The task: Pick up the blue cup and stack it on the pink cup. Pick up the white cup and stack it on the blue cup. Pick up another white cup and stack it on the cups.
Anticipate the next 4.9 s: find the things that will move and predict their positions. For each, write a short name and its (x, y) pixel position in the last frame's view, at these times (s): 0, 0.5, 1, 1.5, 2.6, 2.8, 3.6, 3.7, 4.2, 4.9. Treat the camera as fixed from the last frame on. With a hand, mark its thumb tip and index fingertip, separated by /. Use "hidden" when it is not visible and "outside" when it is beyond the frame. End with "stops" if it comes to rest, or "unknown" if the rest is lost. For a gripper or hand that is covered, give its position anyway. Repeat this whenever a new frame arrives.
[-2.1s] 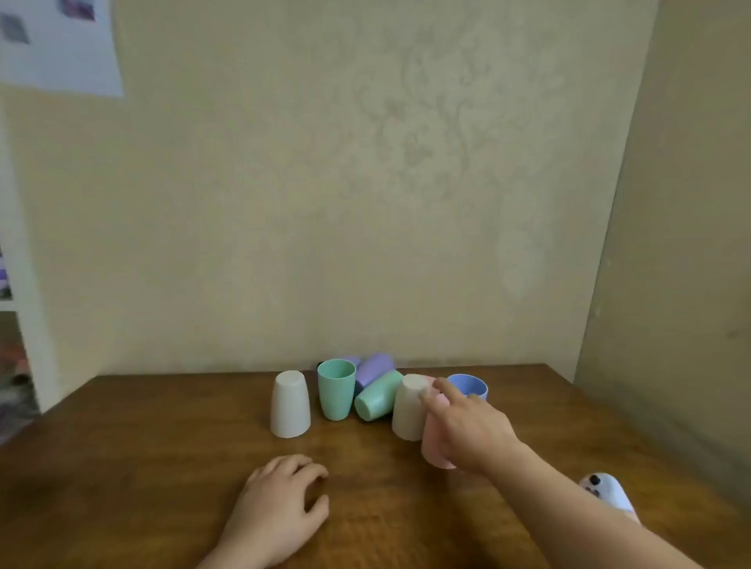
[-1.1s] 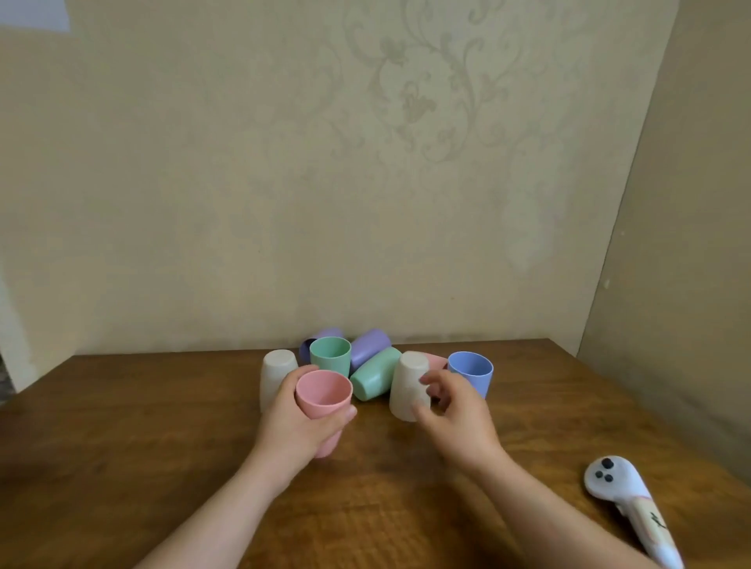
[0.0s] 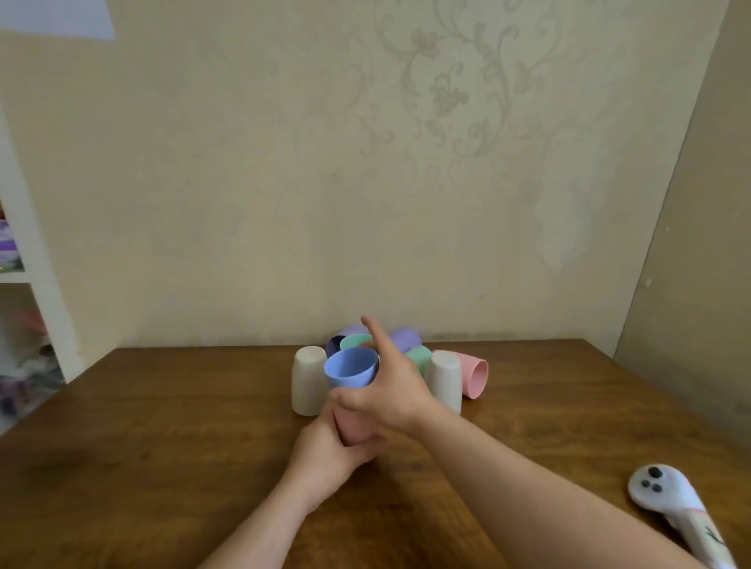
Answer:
pink cup: (354, 422) (358, 430) (391, 420) (393, 419) (387, 433) (350, 429) (350, 432) (351, 435) (350, 437) (374, 436)
blue cup: (351, 375) (364, 384) (392, 384) (394, 384) (384, 394) (345, 385) (343, 388) (344, 390) (344, 391) (368, 390)
white cup: (309, 380) (309, 380) (318, 394) (307, 387) (382, 359) (344, 351) (343, 352) (344, 353) (351, 357) (370, 358)
white cup: (445, 380) (445, 380) (445, 380) (445, 380) (445, 380) (445, 380) (431, 408) (434, 420) (449, 406) (462, 387)
left hand: (384, 446)/(364, 406) (385, 449)/(368, 401) (295, 390)/(324, 374) (316, 417)/(294, 371) (410, 412)/(381, 363) (376, 401)/(342, 363) (376, 406)/(347, 376) (376, 409)/(348, 377) (378, 383)/(344, 340) (397, 379)/(371, 347)
right hand: (330, 386)/(364, 313) (340, 411)/(383, 335) (364, 430)/(396, 383) (362, 429)/(398, 381) (356, 441)/(382, 385) (377, 447)/(367, 408) (424, 427)/(450, 389) (429, 444)/(442, 395) (422, 416)/(454, 388) (435, 394)/(463, 369)

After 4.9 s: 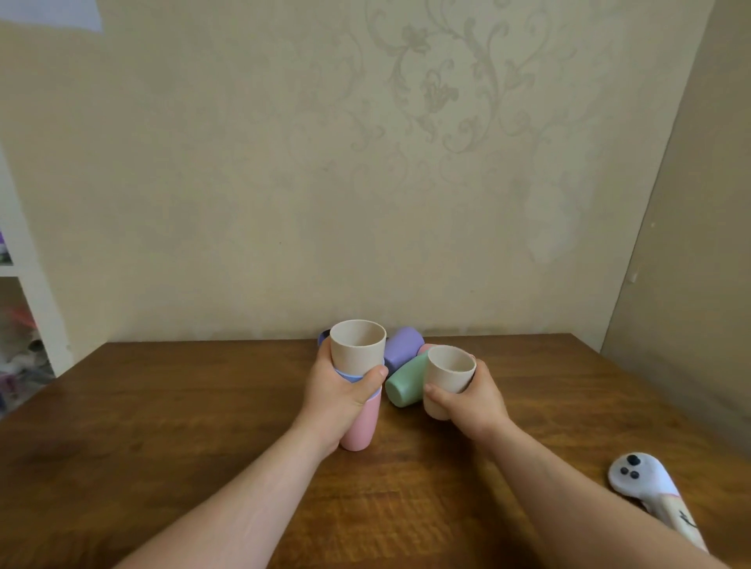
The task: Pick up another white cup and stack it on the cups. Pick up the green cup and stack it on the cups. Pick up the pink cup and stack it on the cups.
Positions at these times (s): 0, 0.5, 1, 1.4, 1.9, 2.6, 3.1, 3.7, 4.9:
blue cup: (353, 379) (356, 378) (358, 378) (367, 374) (362, 380) (385, 390) stops
white cup: (358, 350) (361, 356) (362, 358) (369, 352) (363, 358) (383, 361) stops
white cup: (447, 378) (370, 289) (364, 320) (372, 313) (366, 320) (380, 323) stops
green cup: (407, 381) (407, 381) (426, 389) (436, 387) (425, 389) (421, 391) (389, 240) (386, 288) (386, 288)
pink cup: (425, 350) (425, 350) (425, 350) (425, 350) (425, 350) (425, 350) (425, 350) (425, 350) (463, 377)
left hand: (385, 371)/(360, 340) (391, 366)/(356, 334) (392, 373)/(361, 340) (397, 369)/(365, 336) (394, 376)/(362, 343) (394, 333)/(366, 312) (393, 331)/(364, 311) (408, 343)/(369, 308) (414, 351)/(376, 313)
right hand: (423, 386)/(452, 362) (349, 312)/(380, 253) (423, 340)/(443, 340) (435, 370)/(460, 374) (412, 397)/(430, 387) (405, 393)/(439, 354) (378, 230)/(411, 205) (428, 292)/(443, 280) (442, 385)/(474, 330)

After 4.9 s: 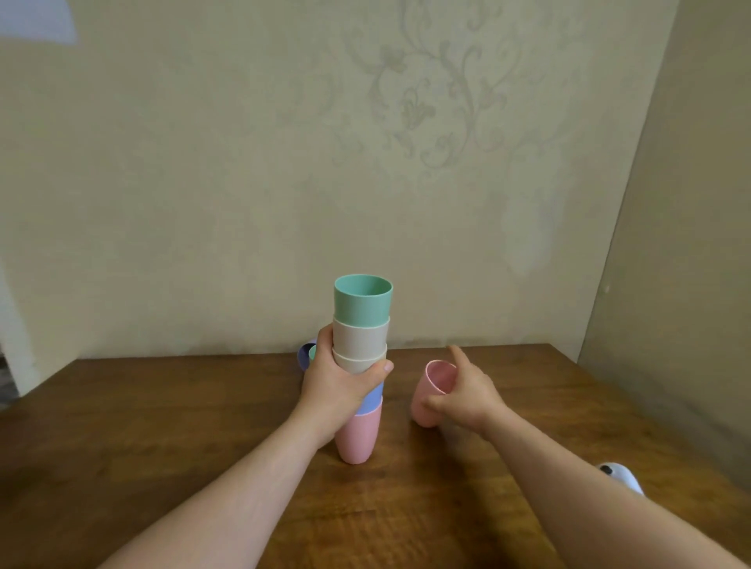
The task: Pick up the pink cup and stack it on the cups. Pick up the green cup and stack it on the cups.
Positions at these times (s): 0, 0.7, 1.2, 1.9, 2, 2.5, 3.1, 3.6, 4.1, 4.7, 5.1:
pink cup: (358, 436) (358, 436) (358, 436) (358, 436) (343, 453) (379, 423) (307, 416) stops
blue cup: (370, 401) (370, 401) (370, 401) (370, 401) (351, 422) (374, 393) (312, 382) stops
white cup: (358, 366) (358, 366) (358, 366) (358, 366) (334, 385) (385, 360) (317, 356) stops
white cup: (360, 340) (360, 340) (360, 340) (360, 340) (333, 353) (387, 332) (309, 324) stops
green cup: (363, 302) (363, 302) (363, 302) (363, 302) (340, 319) (389, 302) (297, 290) stops
pink cup: (433, 393) (420, 426) (419, 365) (343, 276) (343, 275) (392, 266) (308, 265) stops
green cup: hidden hidden hidden hidden hidden (329, 372) (306, 386) (287, 247) (377, 233) (300, 226) (300, 226)
left hand: (390, 365)/(352, 328) (378, 342)/(321, 288) (370, 324)/(343, 310) (373, 342)/(354, 319) (377, 383)/(349, 347) (310, 384)/(315, 347) (330, 390)/(301, 360) (302, 242)/(280, 230) (403, 251)/(376, 232) (391, 280)/(367, 253) (351, 337)/(328, 311)
right hand: (420, 398)/(452, 342) (399, 422)/(428, 377) (394, 350)/(431, 323) (320, 308)/(352, 266) (318, 347)/(347, 297) (362, 375)/(389, 329) (362, 379)/(383, 345) (355, 388)/(377, 351) (352, 388)/(376, 350) (333, 388)/(359, 348) (359, 443)/(348, 397)

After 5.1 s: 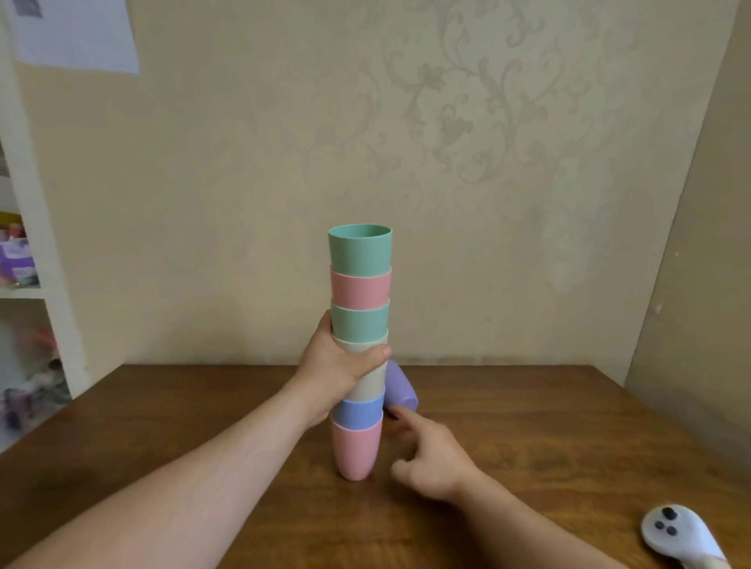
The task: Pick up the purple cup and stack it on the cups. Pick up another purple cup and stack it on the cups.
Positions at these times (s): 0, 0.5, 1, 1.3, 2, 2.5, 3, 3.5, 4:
purple cup: (400, 388) (383, 380) (417, 394) (445, 374) (356, 194) (335, 202) (309, 203) stops
purple cup: hidden hidden hidden hidden hidden hidden (343, 362) (357, 371) (407, 404)
left hand: (390, 355)/(365, 327) (384, 346)/(356, 316) (383, 347)/(356, 319) (385, 338)/(344, 300) (389, 268)/(355, 241) (369, 331)/(326, 294) (343, 321)/(303, 287) (344, 323)/(307, 289) (374, 349)/(337, 308)
right hand: (395, 466)/(383, 416) (373, 383)/(400, 348) (415, 413)/(437, 361) (429, 391)/(457, 365) (334, 225)/(372, 189) (345, 216)/(372, 197) (355, 370)/(340, 336) (372, 387)/(370, 360) (390, 417)/(415, 379)

